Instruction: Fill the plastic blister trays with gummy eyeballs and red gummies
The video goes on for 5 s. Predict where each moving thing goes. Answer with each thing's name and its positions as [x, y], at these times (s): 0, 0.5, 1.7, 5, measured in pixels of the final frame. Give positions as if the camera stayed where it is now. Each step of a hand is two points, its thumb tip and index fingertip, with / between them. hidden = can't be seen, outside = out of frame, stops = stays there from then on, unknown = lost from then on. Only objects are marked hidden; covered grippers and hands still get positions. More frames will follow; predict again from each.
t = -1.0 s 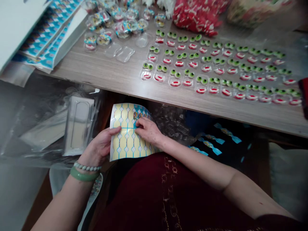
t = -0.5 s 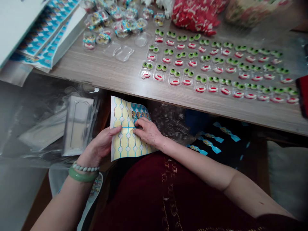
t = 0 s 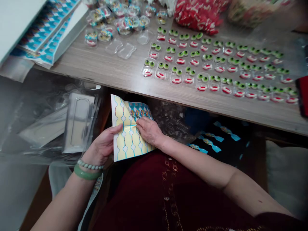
yellow and blue sticker sheet: [133, 128] [130, 129] [130, 134] [98, 136]
left hand: [126, 126]/[134, 122] [121, 129]/[130, 126] [117, 139]/[116, 129] [131, 176]/[132, 178]
right hand: [137, 125]/[137, 129] [135, 128]/[136, 129] [135, 99]/[133, 94] [127, 126]/[129, 117]

